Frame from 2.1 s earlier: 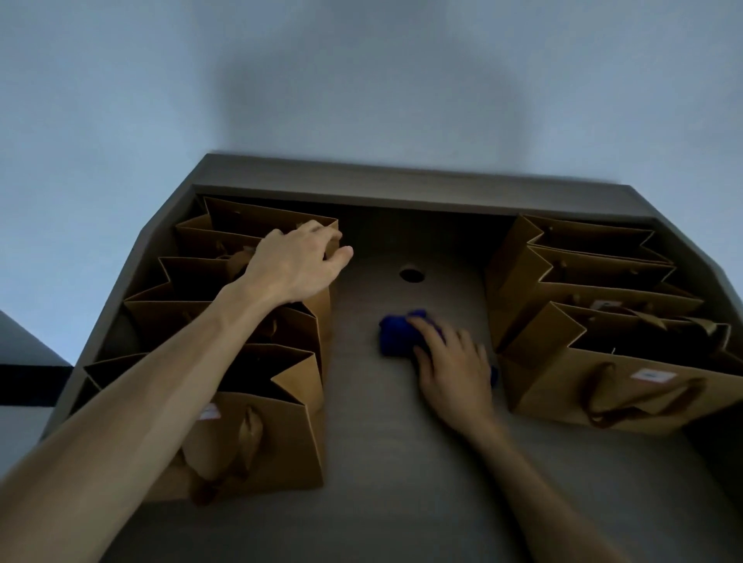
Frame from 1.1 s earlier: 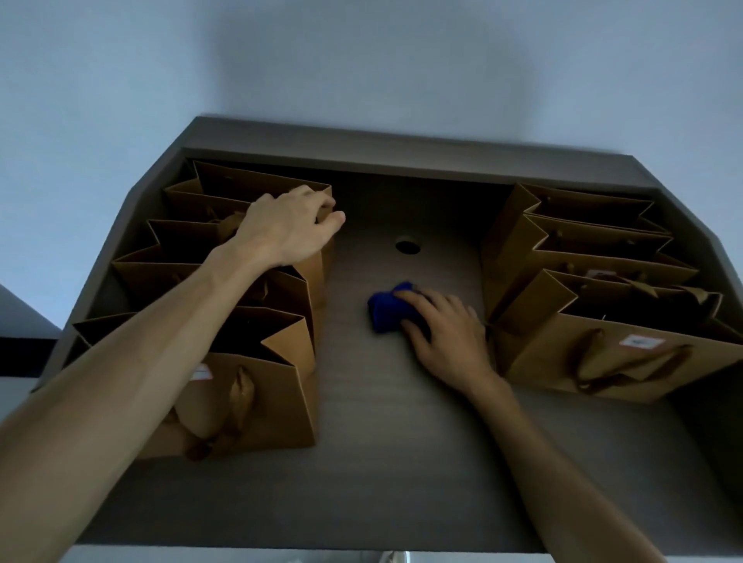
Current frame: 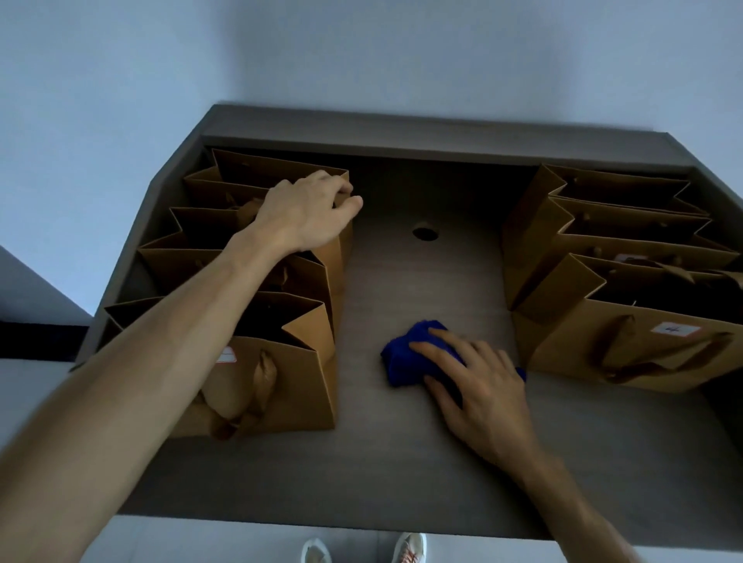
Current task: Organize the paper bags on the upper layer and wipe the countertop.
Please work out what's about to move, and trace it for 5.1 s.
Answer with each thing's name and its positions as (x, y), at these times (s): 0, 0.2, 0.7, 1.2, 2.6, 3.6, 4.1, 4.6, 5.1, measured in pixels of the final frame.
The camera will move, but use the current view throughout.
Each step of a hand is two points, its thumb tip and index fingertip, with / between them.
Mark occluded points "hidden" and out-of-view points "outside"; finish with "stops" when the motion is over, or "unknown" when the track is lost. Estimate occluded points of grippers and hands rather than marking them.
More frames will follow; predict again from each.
blue cloth: (416, 355) (427, 411) (390, 472) (412, 449) (412, 449) (441, 459) (337, 388) (271, 344) (284, 329)
brown paper bag labeled 1: (244, 369) (244, 369) (244, 369) (213, 379) (426, 307) (435, 307) stops
brown paper bag labeled 2: (238, 258) (238, 258) (238, 258) (241, 263) (466, 219) (468, 229) stops
brown paper bag labeled 3: (255, 178) (255, 178) (255, 178) (288, 183) (465, 174) stops
left hand: (362, 193)/(350, 183) (362, 192)/(350, 183) (362, 194)/(353, 171) (293, 204)/(298, 199) (459, 205)/(476, 197) (487, 501)/(507, 449) (358, 417)/(367, 369) (296, 353)/(290, 320) (309, 334)/(298, 304)
right hand: (428, 379)/(418, 341) (437, 439)/(420, 400) (373, 486)/(351, 429) (275, 383)/(255, 331) (495, 298)/(497, 279) (353, 178)/(360, 158) (349, 203)/(360, 205) (349, 205)/(357, 207) (349, 205)/(356, 211)

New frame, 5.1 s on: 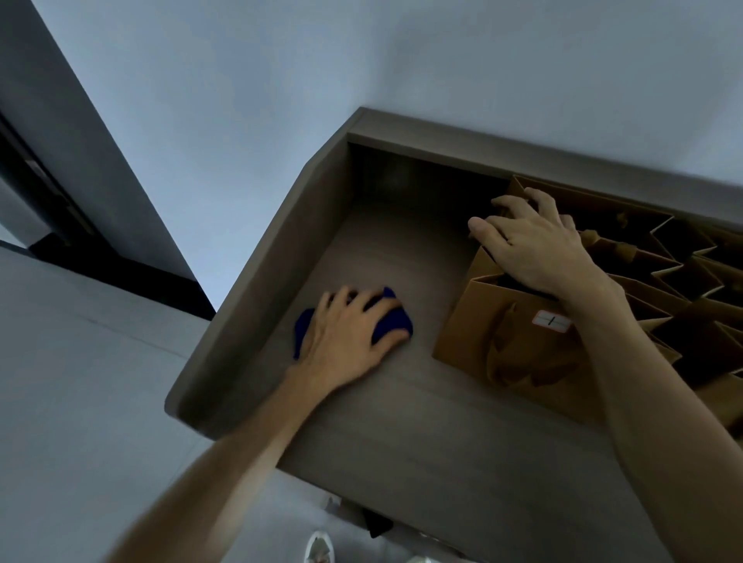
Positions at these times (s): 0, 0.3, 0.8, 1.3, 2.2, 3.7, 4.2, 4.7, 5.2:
blue cloth: (366, 322) (378, 296) (325, 351) (359, 296) (389, 244) (343, 337) (448, 433) (524, 454) (511, 451)
left hand: (405, 333)/(396, 302) (406, 308)/(400, 274) (339, 359)/(337, 324) (379, 308)/(376, 272) (444, 239)/(444, 210) (355, 353)/(368, 318) (484, 473)/(514, 428) (529, 505)/(551, 422) (490, 493)/(518, 417)
right hand: (476, 220)/(473, 228) (476, 221)/(473, 230) (475, 220)/(471, 233) (474, 223)/(470, 232) (477, 217)/(469, 237) (475, 221)/(471, 228) (476, 220)/(473, 223) (614, 348)/(590, 325) (545, 491)/(543, 420)

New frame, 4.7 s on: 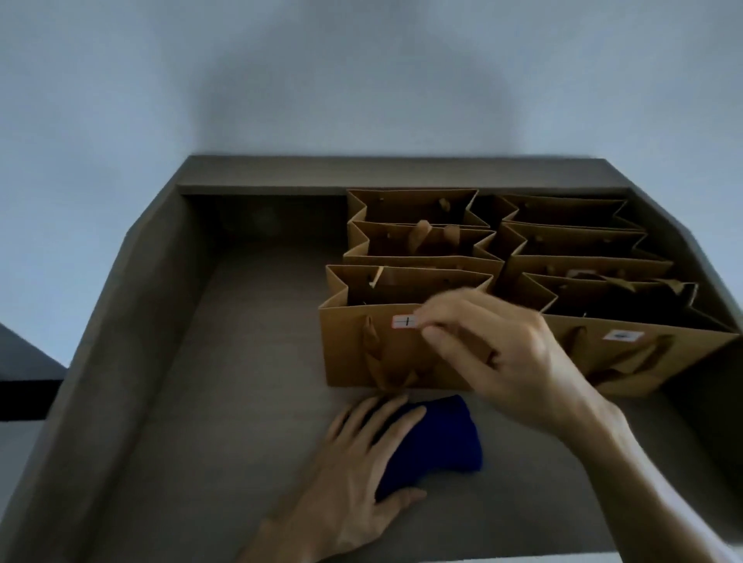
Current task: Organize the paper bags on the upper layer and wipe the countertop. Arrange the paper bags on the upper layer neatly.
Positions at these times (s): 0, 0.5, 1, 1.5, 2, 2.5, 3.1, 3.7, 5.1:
blue cloth: (424, 441) (415, 442) (415, 347) (422, 136) (411, 146) (406, 151) stops
brown paper bag labeled 1: (401, 332) (401, 332) (401, 332) (401, 332) (401, 332) (401, 332) (406, 334) (346, 365) (281, 394)
brown paper bag labeled 2: (420, 246) (420, 246) (420, 246) (420, 246) (420, 246) (420, 246) (420, 246) (420, 246) (400, 285)
left hand: (431, 490)/(427, 406) (399, 494)/(409, 410) (374, 397)/(398, 294) (385, 155)/(403, 97) (385, 160)/(396, 128) (377, 141)/(383, 124) (372, 309)/(385, 295) (331, 248)/(348, 238) (315, 254)/(322, 232)
right hand: (433, 329)/(414, 314) (445, 470)/(422, 407) (467, 374)/(440, 301) (451, 158)/(437, 112) (432, 162)/(426, 134) (455, 148)/(447, 144) (441, 303)/(434, 299) (380, 344)/(373, 336) (424, 256)/(415, 248)

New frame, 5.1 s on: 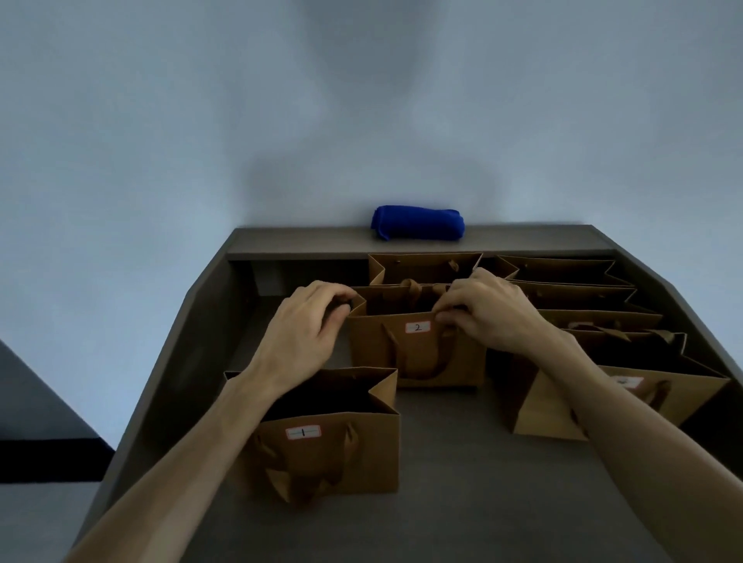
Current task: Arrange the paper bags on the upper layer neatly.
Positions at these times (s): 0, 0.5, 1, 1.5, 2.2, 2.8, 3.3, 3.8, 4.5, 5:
brown paper bag labeled 1: (316, 439) (316, 439) (316, 439) (316, 439) (316, 439) (316, 439) (300, 437) (318, 432) stops
brown paper bag labeled 2: (418, 337) (330, 352) (335, 353) (335, 353) (335, 353) (335, 353) (315, 350) (324, 349) stops
brown paper bag labeled 3: (424, 269) (424, 269) (424, 269) (426, 301) (352, 297) (348, 296) (330, 296) (304, 297) stops
brown paper bag labeled 4: (615, 389) (615, 389) (615, 389) (615, 389) (615, 389) (615, 389) (615, 389) (615, 389) (605, 388) (543, 402)
left hand: (346, 309)/(352, 291) (319, 278)/(325, 265) (342, 298)/(346, 286) (339, 301)/(344, 285) (325, 288)/(328, 263) (339, 294)/(347, 296) (323, 292)/(322, 306) (395, 279)/(403, 277) (581, 356)/(593, 354) (533, 339)/(530, 349)
right hand: (438, 311)/(430, 304) (350, 345)/(343, 336) (410, 298)/(400, 289) (450, 272)/(443, 271) (375, 290)/(368, 286) (420, 291)/(409, 279) (390, 327)/(370, 316) (517, 299)/(501, 285) (654, 358)/(636, 355) (586, 361)/(567, 356)

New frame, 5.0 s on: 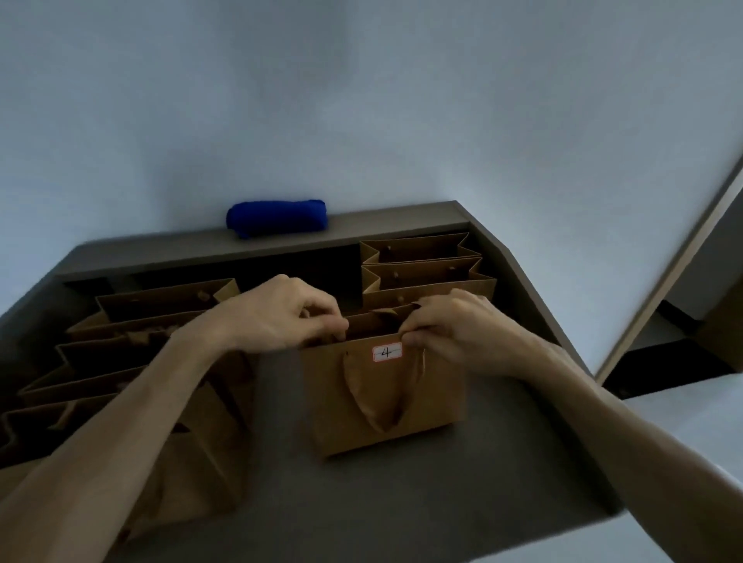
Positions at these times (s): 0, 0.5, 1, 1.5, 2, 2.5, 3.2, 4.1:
brown paper bag labeled 4: (387, 381) (305, 429) stops
brown paper bag labeled 5: (427, 284) (427, 284) (428, 309) (426, 309) (326, 330) (309, 339) stops
brown paper bag labeled 7: (418, 250) (418, 250) (418, 250) (418, 250) (418, 250) (418, 250) (419, 284) (292, 289)
left hand: (346, 323)/(349, 333) (309, 301)/(319, 295) (331, 316)/(337, 298) (322, 309)/(331, 290) (274, 267)/(283, 253) (296, 290)/(308, 282) (377, 258)/(380, 253) (246, 298)/(255, 291)
right hand: (405, 336)/(395, 334) (323, 401)/(313, 396) (441, 276)/(432, 273) (428, 286)/(420, 286) (330, 313)/(320, 311) (358, 278)/(349, 280) (446, 250)/(435, 252) (330, 286)/(323, 286)

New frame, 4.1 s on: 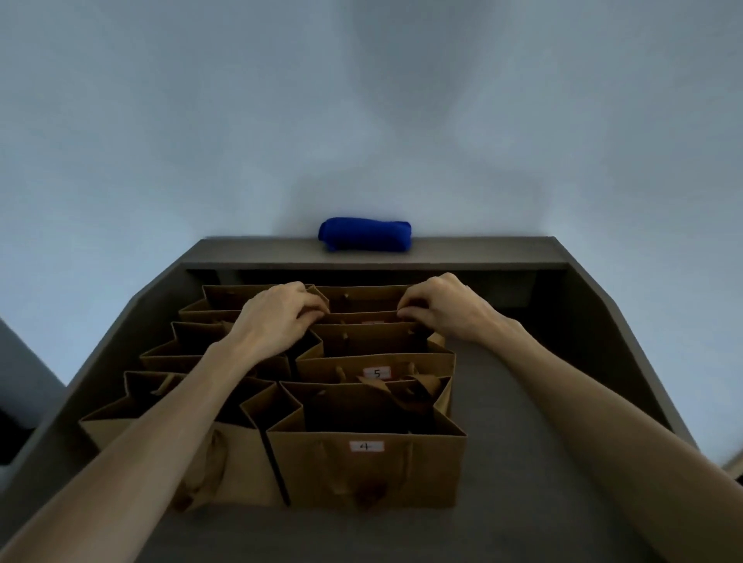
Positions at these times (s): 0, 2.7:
brown paper bag labeled 4: (366, 450) (329, 421)
brown paper bag labeled 5: (374, 358) (335, 335)
brown paper bag labeled 7: (366, 306) (335, 293)
left hand: (323, 308)/(331, 302) (225, 455)/(230, 475)

